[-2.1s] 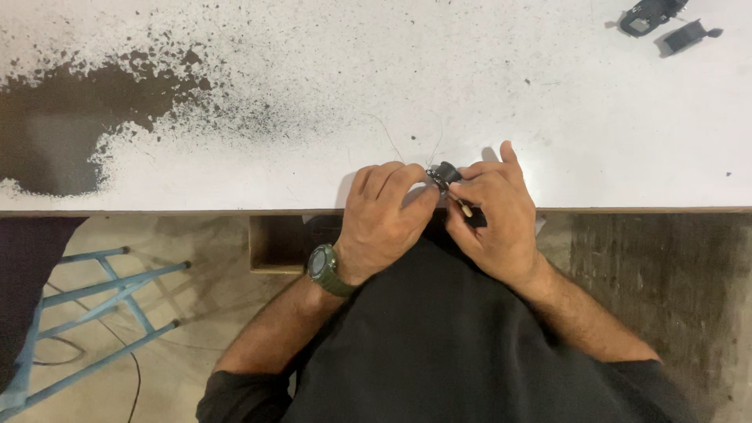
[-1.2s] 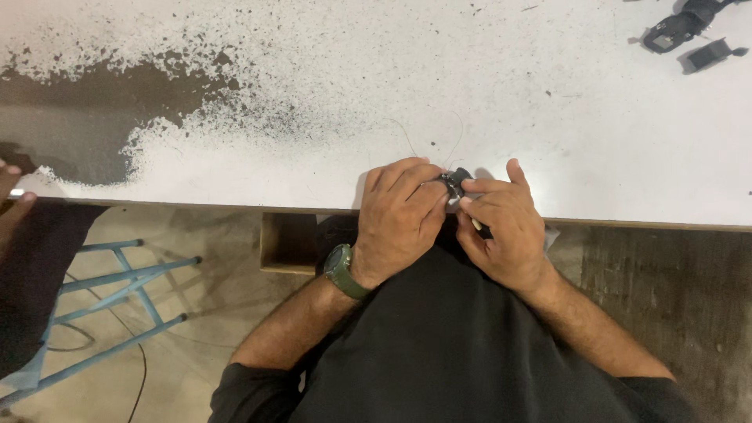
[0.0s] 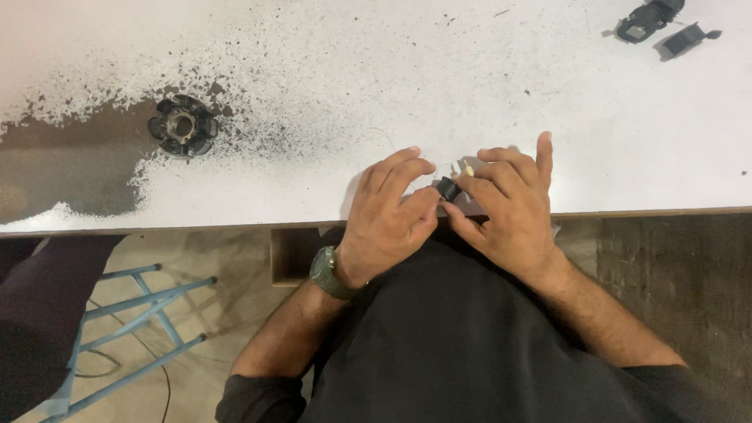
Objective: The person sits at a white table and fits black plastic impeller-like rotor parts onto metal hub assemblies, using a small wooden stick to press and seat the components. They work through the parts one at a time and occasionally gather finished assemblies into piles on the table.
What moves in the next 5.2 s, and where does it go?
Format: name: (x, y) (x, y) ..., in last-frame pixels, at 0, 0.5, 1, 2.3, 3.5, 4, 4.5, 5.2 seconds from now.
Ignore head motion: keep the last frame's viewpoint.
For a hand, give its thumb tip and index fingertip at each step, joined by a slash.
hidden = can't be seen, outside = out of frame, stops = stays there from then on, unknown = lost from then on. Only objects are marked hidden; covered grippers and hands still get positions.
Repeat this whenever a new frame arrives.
small cream-handled tool: (468, 170) (466, 168) (467, 219) hidden outside outside outside (517, 126)
black rotor with metal hub: (182, 125) (182, 125) (182, 125) (182, 125) (182, 125) (182, 125) (182, 125) (356, 117)
left hand: (429, 205)/(432, 199) (425, 199)/(414, 197) (430, 205)/(420, 205) outside outside (586, 76)/(620, 9) (305, 207)/(282, 186) (401, 158)/(366, 80)
right hand: (448, 205)/(458, 182) (451, 205)/(458, 179) (455, 209)/(456, 204) outside outside unknown

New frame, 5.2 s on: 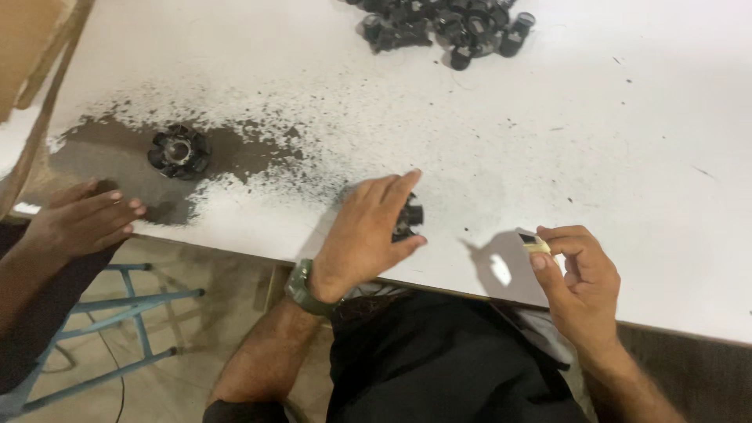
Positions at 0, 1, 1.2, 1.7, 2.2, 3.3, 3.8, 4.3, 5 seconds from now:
small cream-handled tool: (533, 243) (502, 247) (501, 264) (501, 271) (505, 268) (509, 277) (510, 264) (508, 260) (502, 278)
black rotor with metal hub: (399, 216) (472, 249) (473, 250) (473, 253) (479, 255) (481, 258) (480, 261) (485, 265) (483, 269)
left hand: (423, 244)/(407, 172) (473, 262)/(472, 239) (471, 258)/(467, 241) (469, 256)/(469, 245) (476, 263)/(473, 250) (472, 260)/(470, 256) (468, 249)/(470, 235) (465, 257)/(466, 247) (469, 257)/(469, 242)
right hand: (531, 259)/(535, 253) (493, 249)/(504, 240) (491, 263)/(501, 252) (488, 265)/(495, 255) (495, 265)/(503, 255) (496, 268)/(501, 260) (501, 258)/(509, 249) (496, 257)/(505, 249) (486, 272)/(496, 263)

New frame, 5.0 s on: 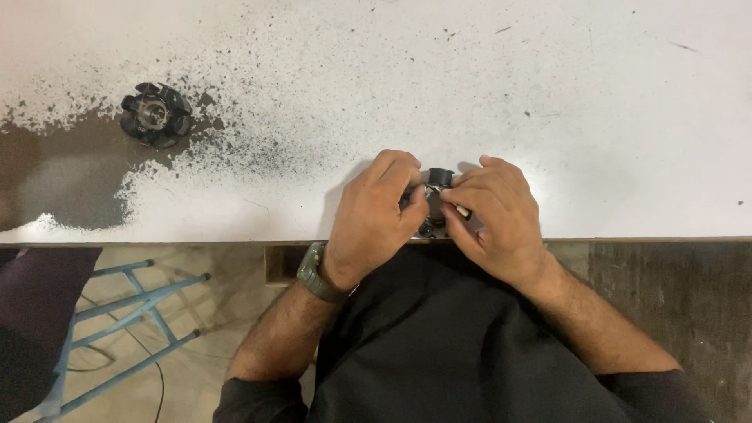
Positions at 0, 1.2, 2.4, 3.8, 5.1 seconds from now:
small cream-handled tool: (459, 209) (461, 214) (585, 127) (459, 188) (452, 207)
black rotor with metal hub: (428, 204) (430, 204) (567, 135) (663, 98) (663, 98)
black rotor with metal hub: (156, 114) (156, 114) (156, 114) (416, 199) (422, 197)
left hand: (421, 193)/(418, 177) (422, 195)/(419, 185) (217, 101)/(99, 66) (397, 195)/(385, 185) (429, 204)/(425, 194)
right hand: (444, 205)/(449, 194) (443, 206)/(447, 196) (581, 140)/(588, 131) (449, 193)/(451, 175) (442, 203)/(444, 192)

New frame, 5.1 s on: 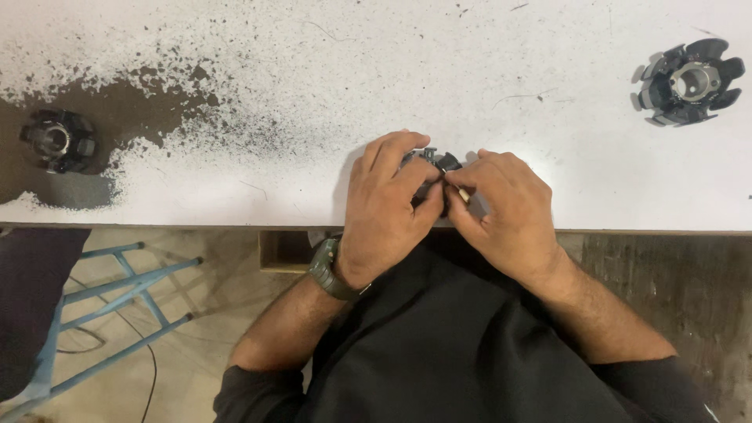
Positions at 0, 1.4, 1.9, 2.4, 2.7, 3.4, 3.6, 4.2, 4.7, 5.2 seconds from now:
small cream-handled tool: (462, 193) (470, 180) (463, 196) (468, 195) (465, 196) (466, 201) (471, 202) (634, 123) (582, 168) (509, 189)
black rotor with metal hub: (430, 182) (432, 192) (434, 193) (434, 192) (434, 193) (439, 194) (443, 196) (601, 109) (610, 111) (610, 111)
black rotor with metal hub: (58, 141) (58, 141) (58, 141) (58, 141) (58, 141) (58, 141) (58, 141) (339, 58) (390, 127) (470, 187)
left hand: (437, 189)/(433, 179) (425, 189)/(428, 175) (425, 181)/(423, 169) (424, 179)/(420, 170) (422, 181)/(420, 169) (429, 194)/(431, 180) (434, 194)/(436, 179) (368, 110)/outside (421, 179)/(387, 53) (474, 208)/(489, 167)
right hand: (451, 188)/(454, 177) (453, 175)/(461, 165) (446, 192)/(450, 180) (450, 191)/(454, 179) (449, 189)/(452, 179) (448, 190)/(455, 183) (451, 189)/(457, 183) (622, 129)/(634, 129) (570, 168)/(595, 158) (501, 198)/(516, 183)

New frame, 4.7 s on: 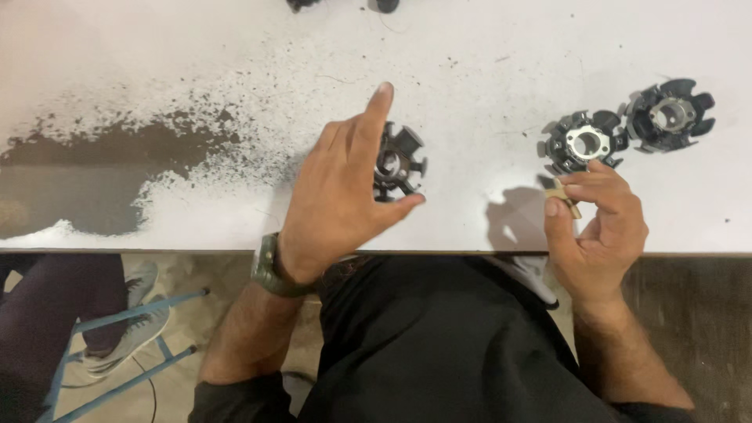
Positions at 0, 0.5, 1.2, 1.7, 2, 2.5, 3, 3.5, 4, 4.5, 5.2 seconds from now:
small cream-handled tool: (563, 196) (499, 216) (491, 230) (494, 228) (495, 229) (498, 235) (497, 237) (494, 237) (498, 233) (494, 237) (503, 231)
black rotor with metal hub: (391, 162) (466, 215) (459, 215) (462, 215) (465, 214) (463, 217) (464, 217) (462, 218) (464, 217) (464, 220) (458, 222)
left hand: (418, 207)/(386, 101) (468, 233)/(478, 196) (455, 218)/(455, 205) (463, 218)/(457, 210) (460, 217)/(455, 209) (466, 223)/(460, 212) (463, 222)/(460, 209) (463, 221)/(462, 209) (466, 218)/(459, 213) (461, 220)/(455, 214) (456, 211)/(446, 195)
right hand: (552, 197)/(573, 188) (494, 225)/(505, 211) (478, 225)/(483, 214) (480, 224)/(484, 211) (482, 225)/(487, 214) (484, 231)/(494, 219) (482, 230)/(491, 219) (479, 229)/(487, 219) (486, 228)/(493, 216) (481, 228)/(486, 218) (492, 223)/(498, 213)

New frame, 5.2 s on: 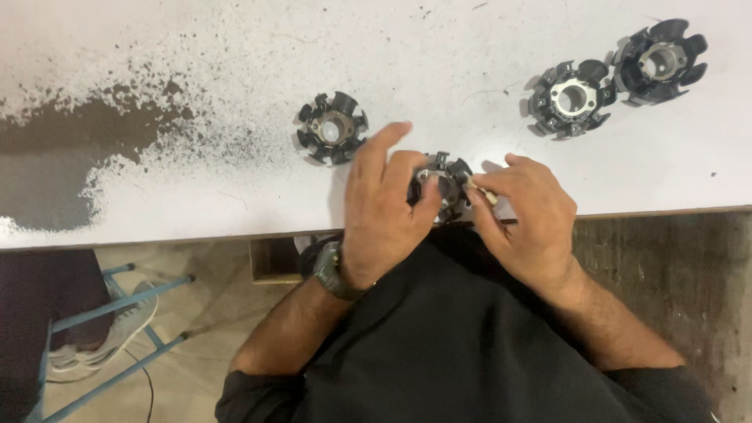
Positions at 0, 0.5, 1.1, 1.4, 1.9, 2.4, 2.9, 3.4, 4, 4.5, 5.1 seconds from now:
small cream-handled tool: (486, 195) (483, 186) (473, 201) (473, 202) (475, 212) (560, 123) (434, 182) (434, 191) stops
black rotor with metal hub: (439, 188) (438, 186) (441, 192) (441, 193) (441, 194) (536, 131) (545, 129) stops
black rotor with metal hub: (331, 128) (331, 128) (331, 128) (331, 128) (331, 128) (349, 134) (392, 170) (393, 184) stops
left hand: (436, 177)/(425, 160) (431, 184)/(433, 173) (433, 181)/(430, 168) (431, 193)/(433, 173) (434, 201)/(437, 184) (385, 160)/(329, 78) (401, 182)/(393, 161) (397, 187)/(390, 174) (393, 185)/(390, 175) (403, 185)/(394, 180) (396, 184)/(385, 177)
right hand: (475, 187)/(481, 176) (468, 180)/(477, 170) (455, 196)/(463, 184) (457, 196)/(464, 186) (454, 191)/(458, 183) (549, 125)/(558, 121) (434, 188)/(439, 174) (426, 190)/(422, 176) stops

